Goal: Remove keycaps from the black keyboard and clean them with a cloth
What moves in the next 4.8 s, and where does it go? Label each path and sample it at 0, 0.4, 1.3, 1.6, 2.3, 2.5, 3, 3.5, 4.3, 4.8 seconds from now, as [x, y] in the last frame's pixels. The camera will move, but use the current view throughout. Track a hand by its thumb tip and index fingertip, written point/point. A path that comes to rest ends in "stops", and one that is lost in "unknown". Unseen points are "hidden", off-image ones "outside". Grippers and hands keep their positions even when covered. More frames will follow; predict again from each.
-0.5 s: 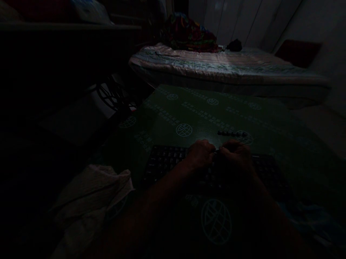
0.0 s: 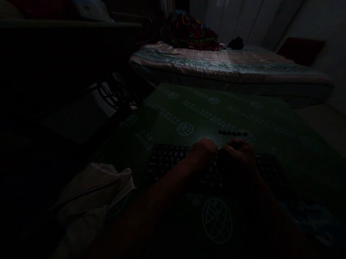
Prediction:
wire keycap puller with dark handle: [224, 147] [228, 146] [228, 144] [227, 144] [228, 144] [228, 144] [228, 144] [228, 145] [227, 146] [213, 142]
black keycap: hidden [215, 145] hidden hidden hidden hidden hidden [215, 131] stops
left hand: [216, 153]/[214, 154] [214, 148]/[213, 148] [213, 131]/[212, 132] [215, 130]/[213, 132] [214, 131]/[213, 131] [214, 131]/[213, 131] [214, 131]/[213, 131] [215, 132]/[213, 131] [201, 151]/[200, 146] [203, 158]/[203, 154]
right hand: [223, 148]/[225, 150] [229, 141]/[231, 146] [226, 142]/[228, 146] [225, 142]/[226, 146] [224, 143]/[226, 147] [224, 143]/[226, 146] [224, 143]/[226, 146] [225, 143]/[227, 147] [221, 145]/[224, 148] [208, 146]/[212, 149]

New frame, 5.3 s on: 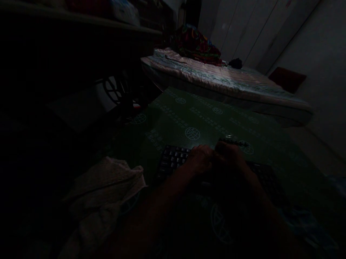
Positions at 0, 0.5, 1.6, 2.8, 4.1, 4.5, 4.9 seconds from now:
wire keycap puller with dark handle: [221, 146] [219, 145] [220, 150] [227, 147] [247, 145] stops
left hand: [209, 162]/[210, 158] [211, 162]/[212, 153] [212, 161]/[212, 156] [213, 153]/[214, 153] [211, 137]/[209, 140] [211, 137]/[210, 139] [212, 137]/[212, 138]
right hand: [213, 153]/[217, 156] [215, 150]/[217, 152] [215, 153]/[216, 156] [220, 147]/[220, 149] [252, 140]/[247, 143] stops

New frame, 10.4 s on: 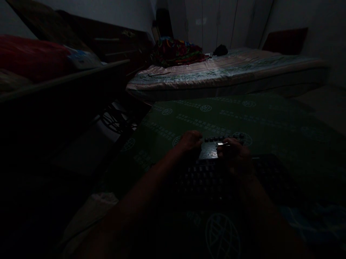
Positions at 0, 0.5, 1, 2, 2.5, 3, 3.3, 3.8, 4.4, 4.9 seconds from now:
wire keycap puller with dark handle: [227, 145] [210, 155] [206, 158] [197, 146] [201, 143] [200, 146] [200, 148] [201, 151] [202, 154] [201, 155]
left hand: [200, 142]/[201, 142] [193, 165]/[195, 164] [197, 167]/[198, 166] [194, 160]/[194, 160] [197, 160]/[198, 155] [198, 160]/[197, 158] [198, 160]/[198, 161] [196, 162]/[196, 165] stops
right hand: [228, 140]/[226, 142] [205, 154]/[207, 156] [199, 162]/[200, 164] [194, 157]/[194, 153] [193, 151]/[196, 153] [196, 153]/[196, 152] [195, 153]/[197, 148] [197, 158]/[197, 156] [198, 159]/[197, 159] [197, 161]/[197, 162]

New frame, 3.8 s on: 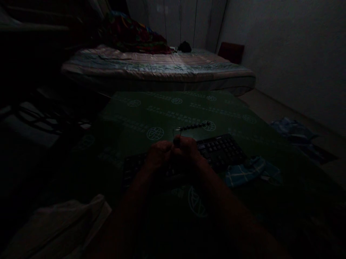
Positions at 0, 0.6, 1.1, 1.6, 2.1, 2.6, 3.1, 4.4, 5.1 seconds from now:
wire keycap puller with dark handle: [177, 140] [178, 142] [178, 143] [179, 142] [181, 142] [184, 140] [184, 140] [196, 131] [202, 129]
black keycap: hidden hidden hidden hidden hidden hidden hidden [165, 143] [172, 132]
left hand: [174, 150]/[174, 153] [173, 149]/[172, 155] [172, 151]/[174, 155] [173, 151]/[176, 152] [173, 153]/[178, 150] [175, 153]/[178, 151] [175, 153]/[178, 150] [167, 144]/[168, 143] [172, 134]/[173, 135]
right hand: [173, 147]/[173, 145] [175, 147]/[173, 148] [174, 149]/[175, 150] [174, 148]/[176, 151] [175, 147]/[178, 150] [177, 143]/[179, 145] [175, 145]/[177, 146] [186, 130]/[189, 132] [193, 126]/[195, 128]

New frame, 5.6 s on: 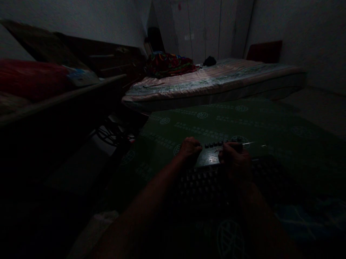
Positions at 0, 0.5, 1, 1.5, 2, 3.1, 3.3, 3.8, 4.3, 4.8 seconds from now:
wire keycap puller with dark handle: [236, 147] [236, 147] [235, 147] [233, 148] [213, 158] [200, 170] [200, 168] [201, 168] [205, 165] [206, 164]
left hand: [200, 148]/[201, 148] [202, 148]/[203, 147] [202, 148]/[202, 148] [203, 148]/[201, 149] [189, 165]/[190, 164] [194, 177]/[199, 177] [195, 177]/[200, 176] [196, 177]/[203, 173] [198, 174]/[204, 170] [200, 172]/[200, 171]
right hand: [223, 143]/[226, 146] [223, 144]/[226, 146] [222, 144]/[224, 147] [221, 145]/[223, 147] [200, 161]/[203, 161] [195, 174]/[198, 177] [195, 174]/[199, 178] [193, 172]/[198, 174] [195, 170]/[201, 170] [196, 169]/[202, 169]

